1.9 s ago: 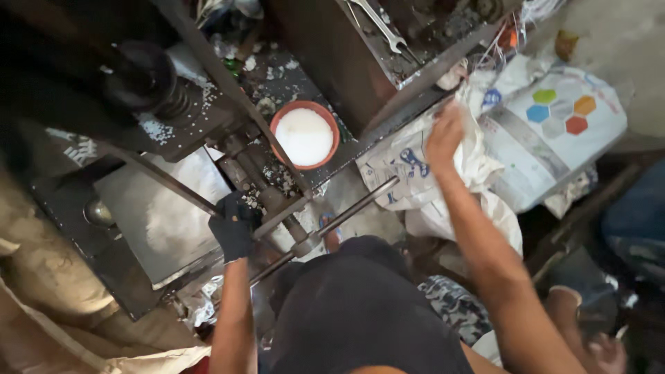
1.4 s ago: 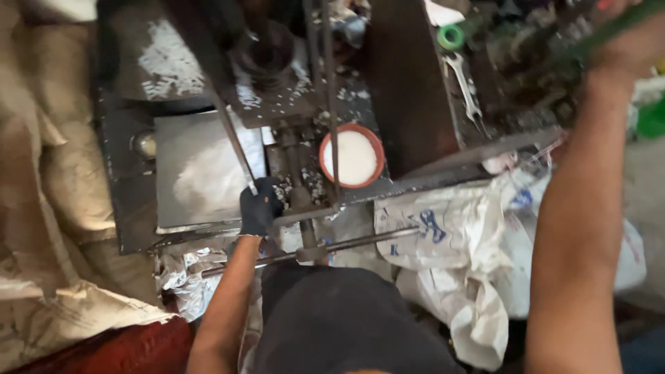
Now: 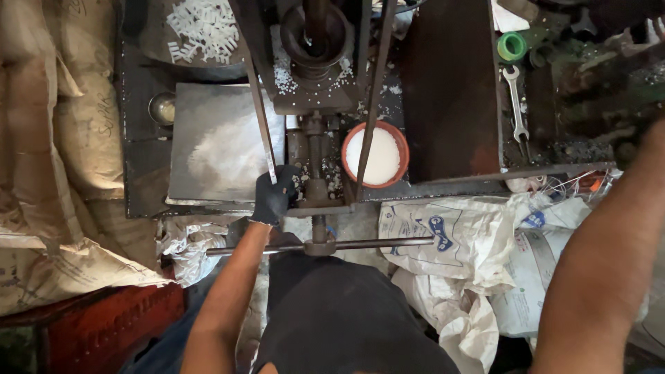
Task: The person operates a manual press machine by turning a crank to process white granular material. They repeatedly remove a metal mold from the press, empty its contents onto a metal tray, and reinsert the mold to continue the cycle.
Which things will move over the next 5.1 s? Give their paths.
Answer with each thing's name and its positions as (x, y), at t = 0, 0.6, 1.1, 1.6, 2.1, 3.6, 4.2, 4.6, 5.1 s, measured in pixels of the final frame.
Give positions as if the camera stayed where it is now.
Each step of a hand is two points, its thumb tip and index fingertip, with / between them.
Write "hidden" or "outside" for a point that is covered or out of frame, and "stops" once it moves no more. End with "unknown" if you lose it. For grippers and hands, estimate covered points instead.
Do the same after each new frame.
steel T-bar crank handle: (320, 247) (320, 247) (320, 247) (324, 240) (333, 239) (332, 253) stops
metal mold block with guide pins: hidden hidden hidden hidden hidden hidden hidden (242, 145) (227, 156)
left hand: (290, 170)/(298, 173) (289, 169)/(297, 172) (295, 170)/(295, 166) (254, 247)/(245, 242) (257, 249)/(252, 245) (261, 168)/(261, 161) (294, 139)/(284, 119) (244, 162)/(228, 136) (227, 167)/(209, 146)

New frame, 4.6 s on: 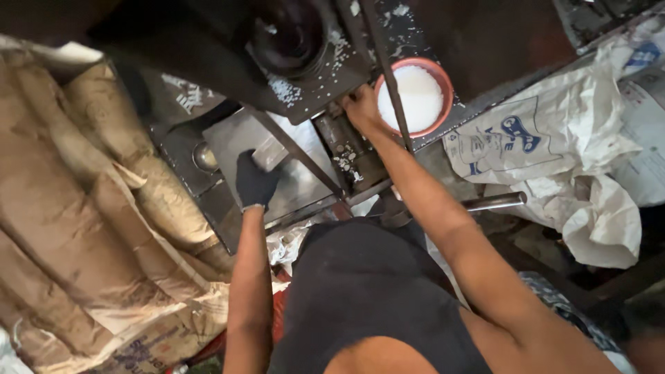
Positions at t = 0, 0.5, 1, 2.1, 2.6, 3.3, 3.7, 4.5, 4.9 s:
metal mold block with guide pins: (270, 154) (262, 170) (259, 171) (256, 171) (256, 171) (264, 173) (260, 187) (290, 179) (286, 181)
flat metal mold cover plate: hidden hidden hidden (281, 189) (296, 140) hidden hidden hidden hidden
left hand: (279, 170)/(254, 152) (266, 181)/(241, 170) (265, 182)/(238, 171) (280, 227)/(272, 204) (303, 141)/(296, 133) (270, 162)/(267, 150) (280, 201)/(249, 172) (295, 193)/(290, 158) (291, 193)/(287, 159)
right hand: (343, 99)/(342, 90) (341, 99)/(345, 86) (393, 84)/(400, 85) (274, 207)/(284, 164) (351, 159)/(352, 155) (370, 161)/(368, 151) (366, 157)/(372, 156) (358, 156)/(363, 155) (362, 159)/(367, 159)

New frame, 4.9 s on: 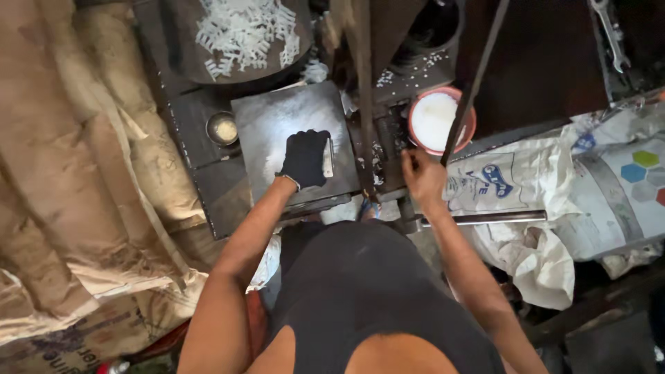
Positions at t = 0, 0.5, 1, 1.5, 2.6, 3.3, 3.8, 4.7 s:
metal mold block with guide pins: (324, 158) (301, 158) (288, 155) (289, 151) (275, 152) (290, 143) (290, 143) (282, 136)
left hand: (322, 172)/(327, 137) (299, 181)/(291, 127) (271, 136)/(275, 133) (268, 139)/(271, 135) (292, 164)/(275, 155) (348, 106)/(341, 93) (334, 143)/(324, 132) (304, 154)/(280, 132)
right hand: (405, 150)/(409, 150) (399, 161)/(402, 157) (298, 160)/(299, 166) (321, 173)/(317, 177) (284, 139)/(279, 132) (403, 145)/(405, 145) (381, 159)/(380, 154) (337, 169)/(334, 168)

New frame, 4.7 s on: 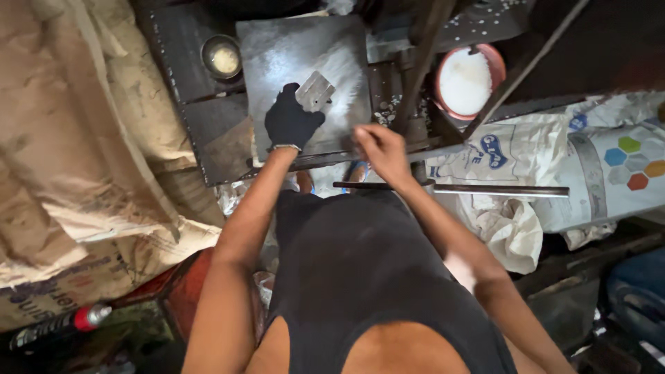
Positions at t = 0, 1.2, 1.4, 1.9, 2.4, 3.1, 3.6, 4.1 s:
steel T-bar crank handle: (424, 188) (424, 188) (424, 188) (402, 185) (404, 189) (402, 190) (419, 188) (419, 188)
metal mold block with guide pins: (314, 92) (385, 41) (385, 43) hidden hidden hidden hidden hidden
left hand: (324, 114)/(298, 85) (396, 58)/(383, 36) (378, 64)/(376, 48) (317, 126)/(318, 120) (315, 199)/(315, 192) (325, 207)/(321, 200) (414, 113)/(410, 113) (409, 112)/(408, 108)
right hand: (361, 135)/(356, 134) (429, 114)/(430, 118) (430, 112)/(432, 114) (439, 159)/(440, 159) (518, 182)/(492, 168) (555, 134)/(521, 149) outside outside

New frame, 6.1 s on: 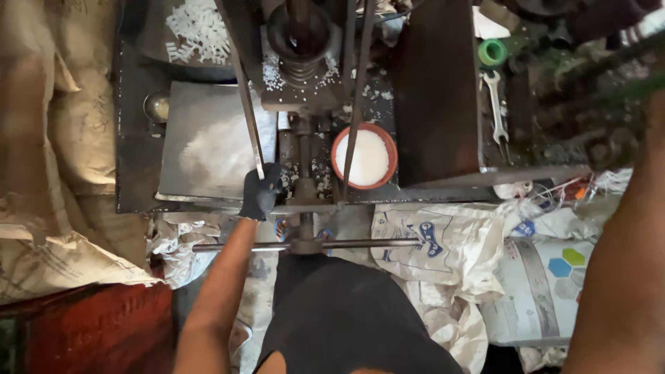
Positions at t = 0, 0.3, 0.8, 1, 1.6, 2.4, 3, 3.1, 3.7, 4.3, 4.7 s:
steel T-bar crank handle: (306, 246) (306, 246) (306, 246) (306, 246) (307, 239) (293, 232) (299, 244) stops
left hand: (278, 167)/(285, 173) (276, 166)/(280, 166) (281, 174)/(282, 172) (270, 210)/(267, 207) (233, 248)/(228, 244) (255, 247)/(255, 240) (205, 186)/(212, 184) (218, 179)/(224, 178) (277, 120)/(267, 104) (199, 154)/(179, 133) (165, 183)/(167, 177)
right hand: (642, 88)/(639, 89) (655, 134)/(651, 131) unknown

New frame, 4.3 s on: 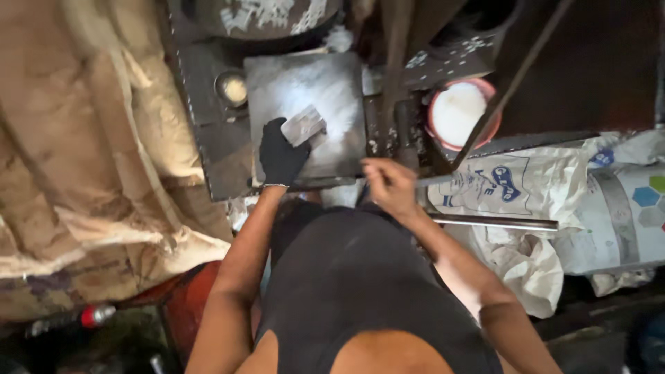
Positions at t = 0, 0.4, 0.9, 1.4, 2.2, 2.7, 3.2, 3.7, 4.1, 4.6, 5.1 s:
metal mold block with guide pins: (302, 126) (300, 137) (299, 127) (299, 127) (295, 140) (310, 147) (342, 147) (322, 146) (300, 141) (300, 138) (300, 135)
flat metal mold cover plate: hidden (311, 148) (321, 151) (351, 98) hidden hidden hidden hidden hidden hidden hidden
white molded plastic piece: hidden hidden hidden hidden hidden hidden hidden hidden hidden (313, 151) (328, 133)
left hand: (308, 140)/(285, 119) (268, 171)/(267, 164) (325, 164)/(314, 145) (357, 102)/(354, 89) (305, 167)/(289, 113) (304, 127)/(315, 124) (344, 161)/(346, 119) (313, 173)/(319, 121) (288, 118)/(289, 113) (284, 121)/(284, 110) (274, 156)/(267, 134)
right hand: (370, 165)/(368, 158) (293, 159)/(328, 122) (323, 174)/(334, 146) (419, 143)/(422, 138) (416, 150)/(421, 153) (414, 148)/(419, 164) (426, 149)/(431, 158) (420, 156)/(422, 152) (309, 157)/(313, 154) (321, 155)/(318, 156) (340, 131)/(335, 131)

